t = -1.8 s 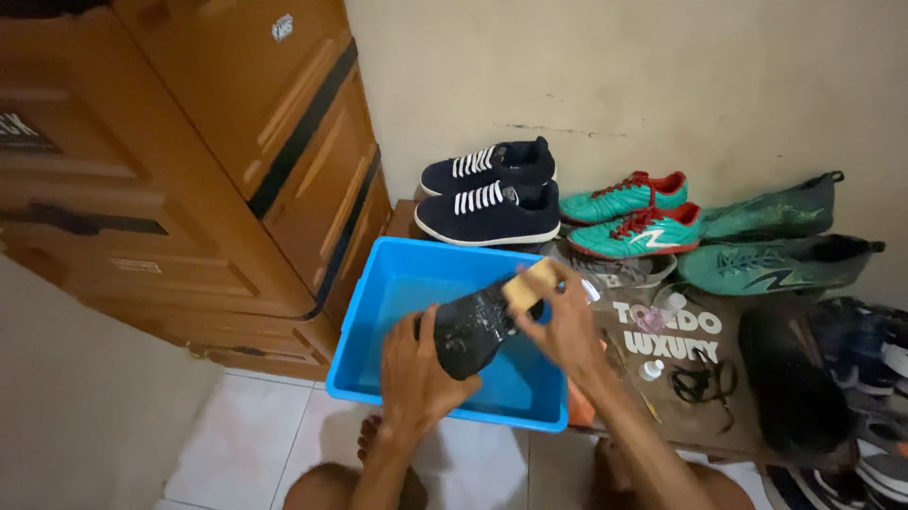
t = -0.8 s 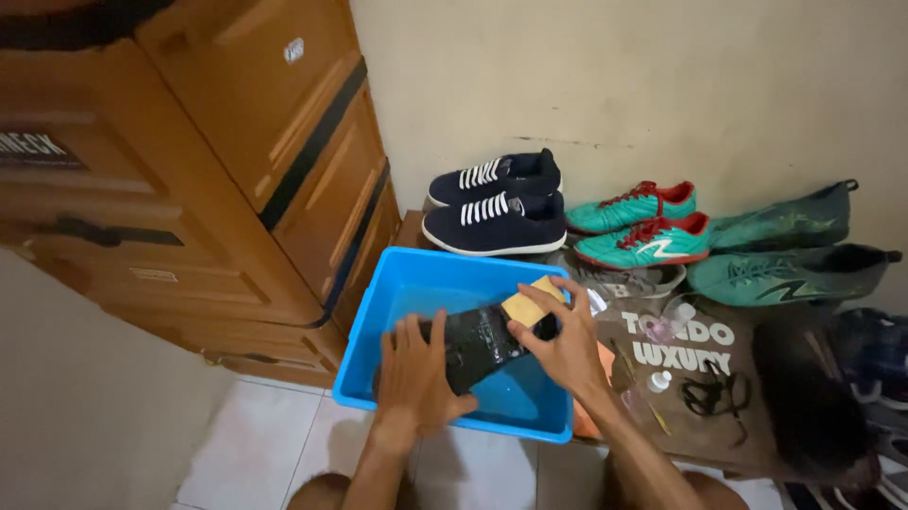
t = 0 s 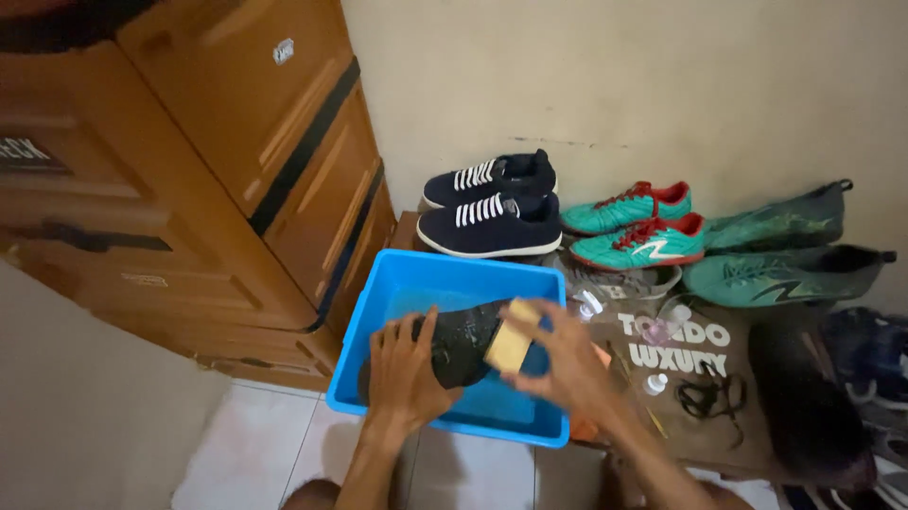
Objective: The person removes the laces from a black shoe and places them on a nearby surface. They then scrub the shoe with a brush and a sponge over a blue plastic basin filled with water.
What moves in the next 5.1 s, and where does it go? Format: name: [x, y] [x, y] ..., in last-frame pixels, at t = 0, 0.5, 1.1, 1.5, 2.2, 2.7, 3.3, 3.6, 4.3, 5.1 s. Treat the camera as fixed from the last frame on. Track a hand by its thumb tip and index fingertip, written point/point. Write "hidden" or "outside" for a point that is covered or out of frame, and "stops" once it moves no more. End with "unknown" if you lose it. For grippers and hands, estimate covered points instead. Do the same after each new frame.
black shoe: [454, 347] [457, 347] [459, 349] [456, 349] [460, 346] [453, 350] [456, 345] [455, 347] [450, 339] [450, 324]
wooden scrub brush: [512, 336] [514, 338] [517, 323] [504, 321] [534, 299] [517, 310] [520, 308] [528, 298] [526, 321] [542, 293]
left hand: [456, 388]/[435, 311] [453, 386]/[436, 311] [445, 387]/[449, 312] [448, 385]/[450, 314] [450, 390]/[442, 311] [447, 386]/[438, 316] [449, 386]/[440, 312] [448, 389]/[441, 313] [446, 379]/[429, 311] [447, 367]/[423, 295]
right hand: [506, 379]/[501, 314] [525, 387]/[496, 325] [514, 373]/[503, 310] [501, 361]/[494, 301] [522, 327]/[534, 278] [505, 344]/[516, 294] [514, 348]/[515, 292] [514, 328]/[530, 283] [519, 357]/[522, 303] [522, 320]/[543, 275]

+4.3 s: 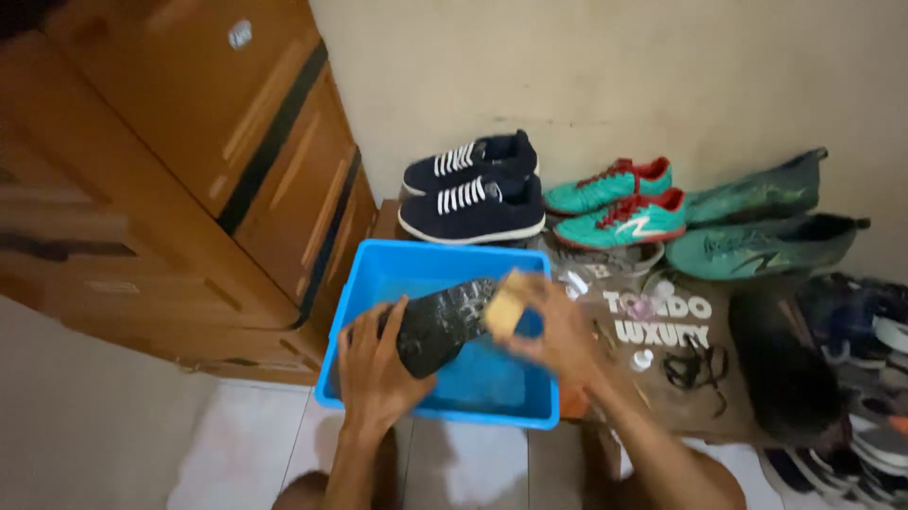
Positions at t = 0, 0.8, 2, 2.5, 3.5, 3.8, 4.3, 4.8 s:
black shoe: [430, 327] [430, 312] [436, 328] [442, 328] [446, 338] [450, 339] stops
wooden scrub brush: [506, 305] [522, 275] [517, 306] [525, 287] [510, 306] [507, 301] [522, 306] [528, 294]
left hand: [428, 368]/[407, 300] [429, 355]/[400, 283] [437, 362]/[413, 293] [444, 373]/[419, 296] [444, 374]/[430, 304] [446, 375]/[433, 307] [449, 376]/[435, 307] [454, 382]/[444, 306]
right hand: [501, 341]/[502, 286] [503, 303]/[523, 256] [507, 346]/[507, 288] [511, 319]/[518, 271] [504, 345]/[502, 290] [501, 339]/[501, 285] [528, 350]/[510, 292] [530, 342]/[513, 282]

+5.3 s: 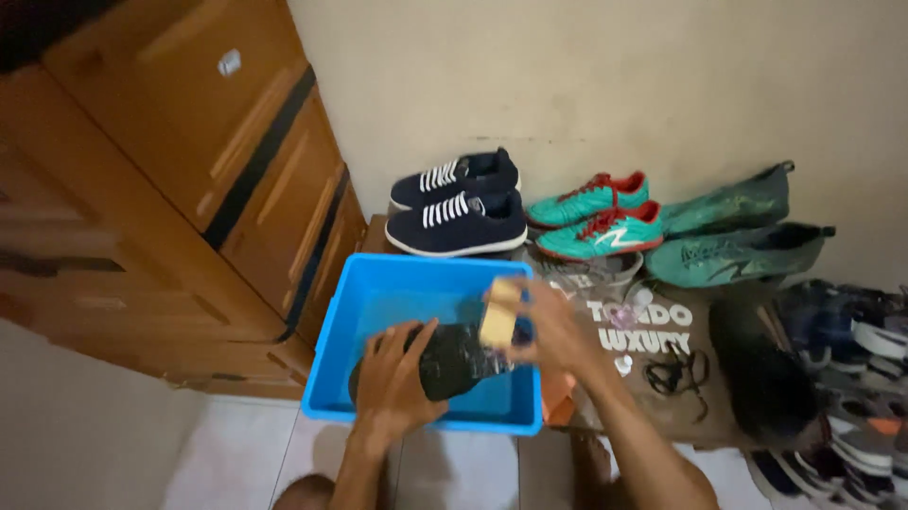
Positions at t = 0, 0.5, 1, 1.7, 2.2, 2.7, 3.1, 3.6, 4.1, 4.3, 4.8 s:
black shoe: [443, 360] [432, 349] [434, 343] [429, 340] [431, 337] [438, 340] [434, 347] [439, 351] stops
wooden scrub brush: [499, 313] [488, 331] [506, 296] [499, 319] [509, 314] [513, 290] [481, 316] [496, 298] [504, 299] [501, 323] [502, 308]
left hand: [442, 395]/[435, 323] [431, 388]/[415, 317] [438, 382]/[411, 314] [434, 377]/[401, 315] [439, 377]/[405, 310] [445, 380]/[414, 311] [441, 387]/[416, 318] [450, 389]/[425, 319] stops
right hand: [503, 352]/[488, 298] [490, 376]/[479, 321] [497, 324]/[506, 273] [496, 357]/[496, 304] [501, 349]/[505, 295] [503, 313]/[517, 269] [473, 348]/[473, 298] [485, 322]/[494, 277] [507, 344]/[491, 287] [512, 369]/[482, 315] [502, 349]/[488, 293]

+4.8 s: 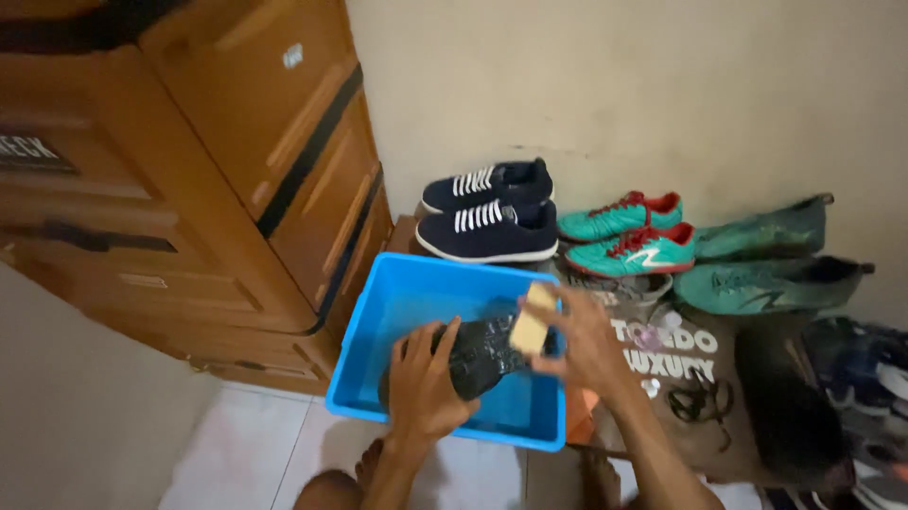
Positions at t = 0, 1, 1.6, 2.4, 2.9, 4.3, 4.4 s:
black shoe: [470, 357] [466, 356] [458, 347] [457, 335] [459, 336] [472, 353] [476, 353]
wooden scrub brush: [532, 319] [536, 337] [524, 336] [535, 321] [550, 302] [530, 315] [549, 300]
left hand: [476, 393]/[459, 322] [469, 393]/[454, 321] [465, 382]/[442, 316] [460, 370]/[429, 310] [464, 375]/[433, 312] [469, 395]/[453, 322] [473, 396]/[453, 323]
right hand: [529, 360]/[520, 303] [547, 382]/[521, 325] [517, 373]/[513, 320] [525, 348]/[538, 301] [536, 325]/[553, 284] [517, 344]/[529, 295] [535, 317]/[554, 281]

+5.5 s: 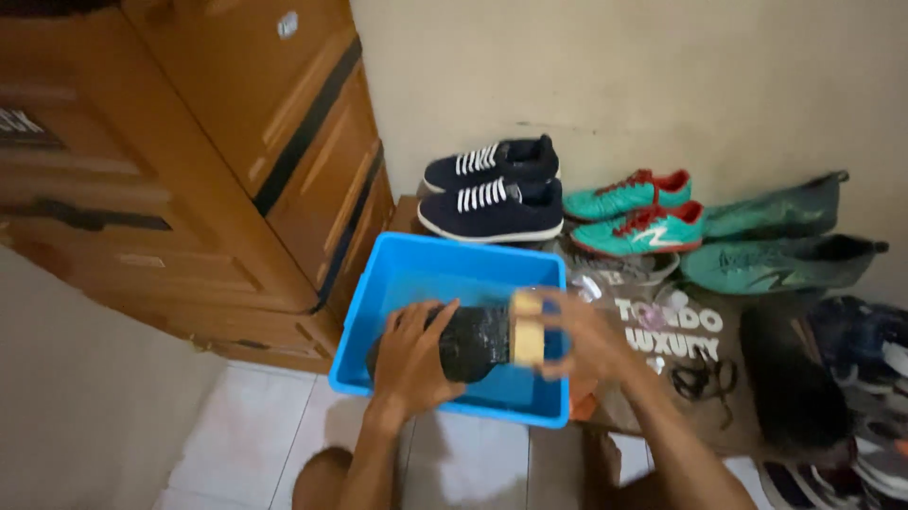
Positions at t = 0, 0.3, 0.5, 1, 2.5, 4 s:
wooden scrub brush: [526, 329] [517, 327] [511, 342] [508, 319] [504, 312] [517, 307]
right hand: [534, 372]/[517, 319] [522, 372]/[504, 317] [518, 388]/[506, 293] [518, 368]/[492, 310] [511, 358]/[494, 303] [521, 348]/[508, 287]

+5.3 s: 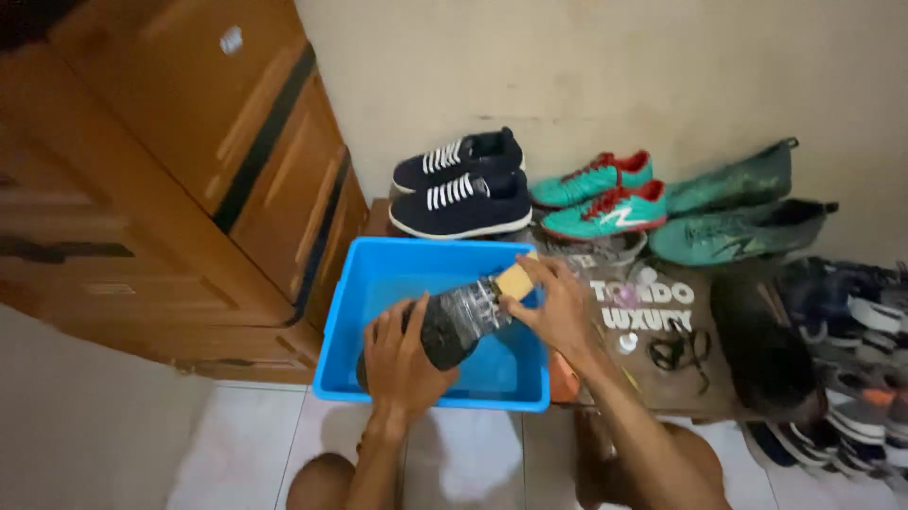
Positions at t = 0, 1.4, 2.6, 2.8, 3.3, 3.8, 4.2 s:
black shoe: [448, 324] [438, 345] [438, 329] [431, 324] [435, 324] [433, 318] [433, 312]
wooden scrub brush: [518, 279] [496, 320] [507, 308] [502, 316] [514, 291] [516, 284] [509, 294]
left hand: [450, 355]/[428, 297] [437, 380]/[431, 308] [438, 374]/[419, 298] [436, 356]/[411, 295] [435, 367]/[406, 296] [441, 358]/[400, 296] [436, 354]/[394, 290]
right hand: [507, 303]/[519, 258] [500, 365]/[481, 316] [511, 350]/[497, 296] [511, 361]/[493, 305] [507, 322]/[515, 270] [510, 306]/[521, 261] [502, 325]/[512, 279]

